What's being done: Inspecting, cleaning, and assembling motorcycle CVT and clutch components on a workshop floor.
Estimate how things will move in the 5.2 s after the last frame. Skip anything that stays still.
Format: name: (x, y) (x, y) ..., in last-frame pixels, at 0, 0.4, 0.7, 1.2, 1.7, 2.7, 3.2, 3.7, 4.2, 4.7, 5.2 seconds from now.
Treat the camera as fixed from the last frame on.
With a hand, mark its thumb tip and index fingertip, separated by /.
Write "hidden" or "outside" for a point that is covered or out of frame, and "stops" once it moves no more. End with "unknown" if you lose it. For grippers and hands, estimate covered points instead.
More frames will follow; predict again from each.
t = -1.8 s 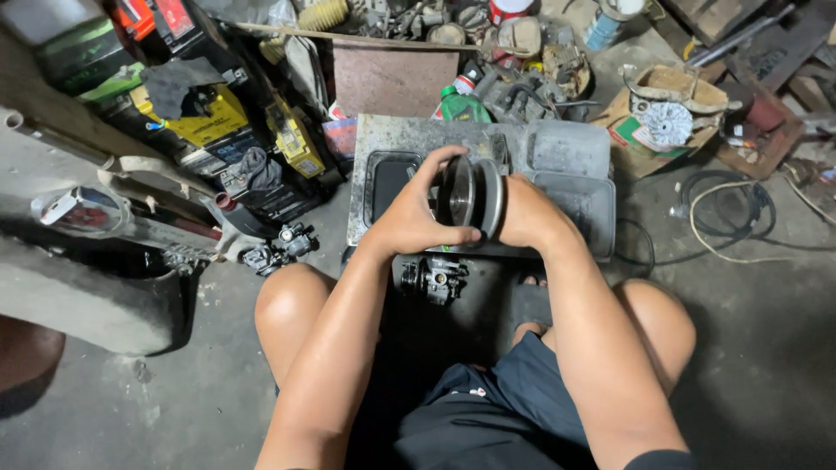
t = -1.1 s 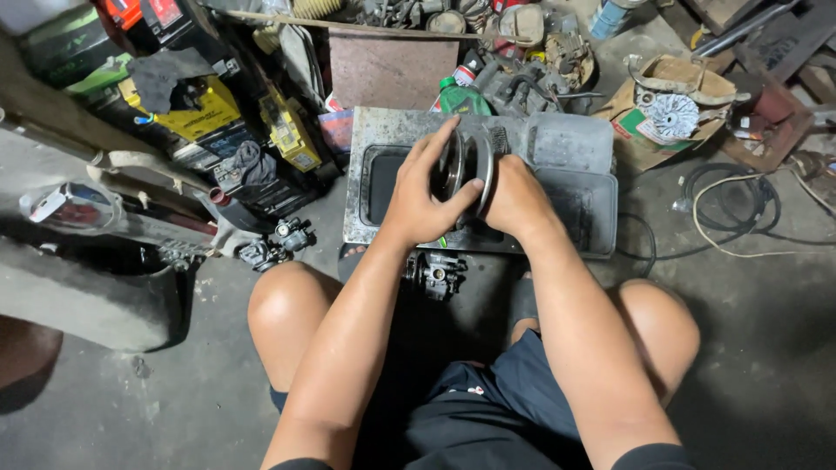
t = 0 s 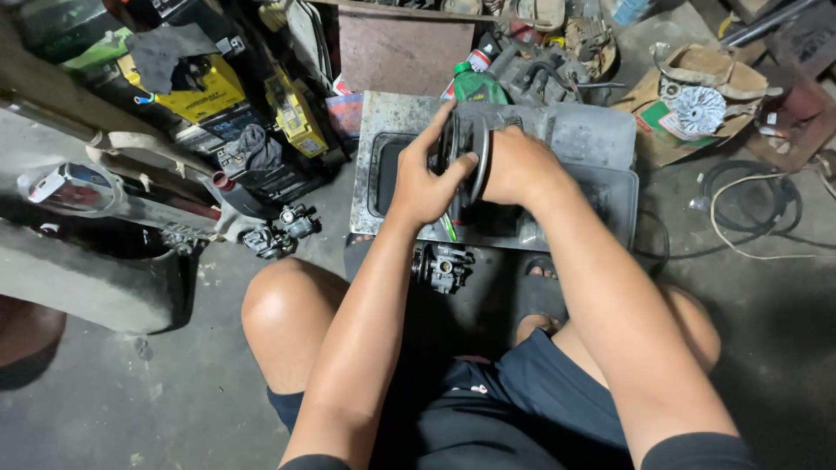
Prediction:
round metal CVT pulley assembly: (465, 162) (459, 164) (445, 152) (448, 157) (466, 173) (451, 147) (438, 171) (442, 183) (446, 193) (438, 168) (438, 171)
metal collar sleeve: hidden hidden hidden hidden hidden hidden (451, 165) (448, 183) (447, 191) (445, 162) (441, 169)
left hand: (473, 158)/(454, 99) (466, 179)/(452, 110) (457, 154)/(430, 101) (454, 138)/(427, 119) (472, 191)/(463, 121) (435, 122)/(434, 118) (404, 148)/(441, 141) (414, 156)/(448, 153) (420, 161)/(452, 160) (399, 165)/(438, 139) (400, 157)/(437, 148)
right hand: (464, 168)/(481, 175) (448, 164)/(461, 171) (443, 150)/(454, 157) (466, 136)/(472, 146) (463, 162)/(471, 161) (474, 113)/(478, 133) (451, 196)/(441, 142) (456, 203)/(445, 159) (465, 208)/(443, 185) (446, 187)/(459, 143) (457, 189)/(442, 151)

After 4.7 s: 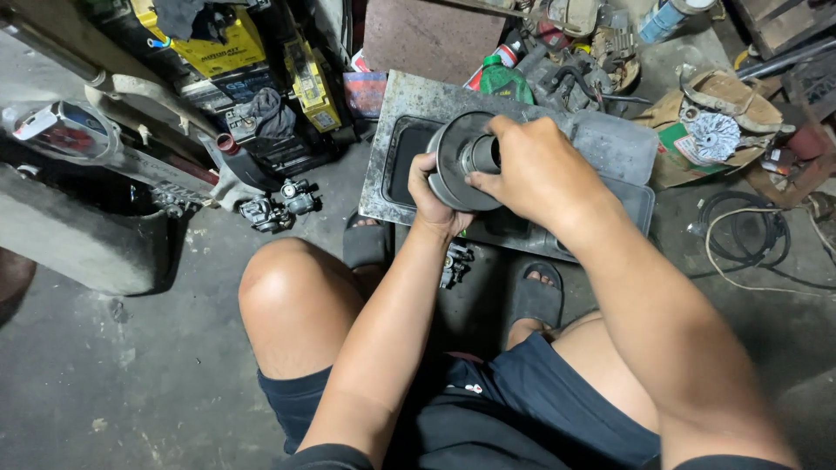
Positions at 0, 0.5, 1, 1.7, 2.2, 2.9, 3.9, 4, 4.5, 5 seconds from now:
round metal CVT pulley assembly: (468, 161) (468, 164) (453, 166) (393, 121) (402, 135) (503, 157) (554, 169) (558, 168) (570, 171) (568, 178)
metal collar sleeve: (482, 155) (476, 161) (534, 123) hidden hidden hidden (445, 199) stops
left hand: (427, 153)/(468, 131) (428, 144)/(467, 140) (416, 157)/(453, 145) (347, 132)/(382, 102) (353, 134)/(389, 107) (441, 137)/(489, 127) (489, 145)/(537, 135) (493, 146)/(540, 135) (504, 147)/(554, 139) (507, 147)/(556, 141)
right hand: (479, 181)/(496, 137) (487, 184)/(477, 144) (529, 157)/(537, 94) (449, 157)/(449, 137) (475, 142)/(466, 122) (465, 203)/(554, 114) (514, 207)/(618, 133) (518, 205)/(624, 134) (531, 212)/(634, 138) (531, 218)/(624, 144)

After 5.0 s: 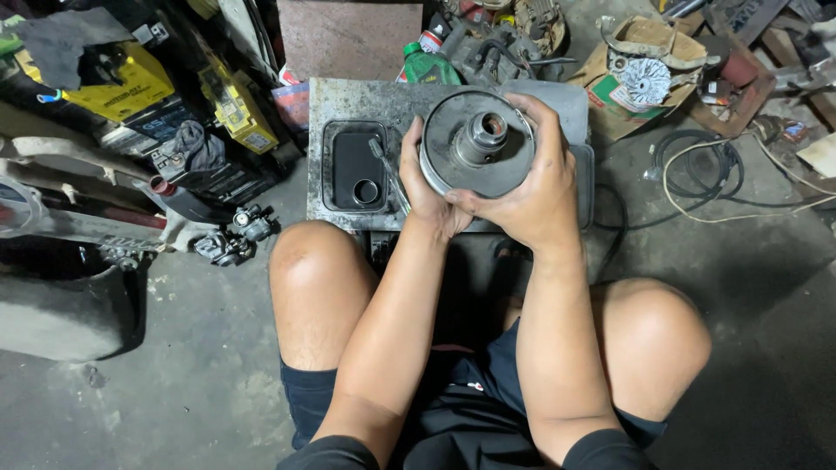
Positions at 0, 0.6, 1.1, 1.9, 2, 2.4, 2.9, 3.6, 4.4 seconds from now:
round metal CVT pulley assembly: (477, 146) (461, 149) (444, 145) (387, 139) (383, 142) (376, 143) (374, 145) (379, 149) (386, 147)
dark green rag: hidden hidden hidden (450, 165) (442, 192) (442, 198) (426, 197) (446, 196) (446, 196)
left hand: (414, 127)/(461, 110) (401, 130)/(449, 111) (383, 133)/(428, 112) (332, 130)/(398, 94) (330, 131)/(396, 97) (321, 134)/(386, 98) stops
right hand: (448, 194)/(515, 100) (434, 197)/(498, 104) (417, 195)/(476, 103) (455, 163)/(465, 138) (434, 180)/(447, 142) (456, 164)/(464, 164) (454, 155)/(475, 126) (493, 169)/(497, 162) (478, 174)/(489, 171)

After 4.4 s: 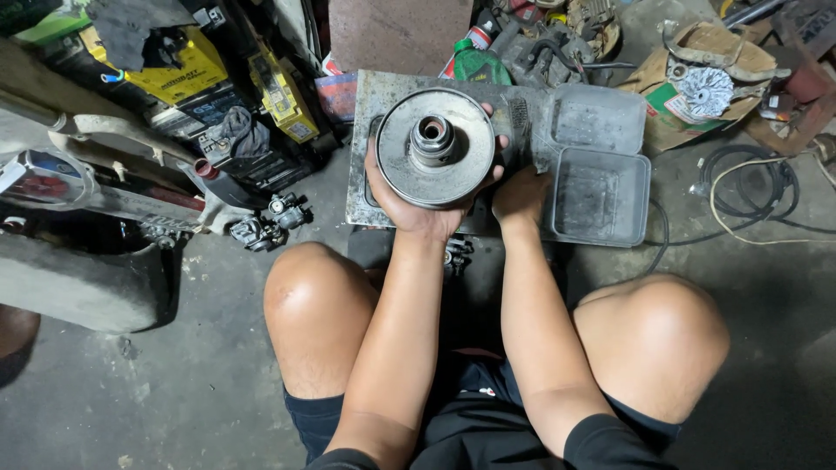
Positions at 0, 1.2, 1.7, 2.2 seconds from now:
round metal CVT pulley assembly: (435, 146) (456, 143) (463, 145) (475, 148)
green-handled long-nose pliers: hidden (617, 99) (554, 182) (546, 202)
left hand: (371, 131)/(440, 98) (389, 126)/(463, 102) (400, 121)/(460, 105) (415, 133)/(466, 113)
right hand: (515, 178)/(526, 176) (627, 141)/(599, 172) (600, 193)/(592, 228) (587, 221)/(570, 224)

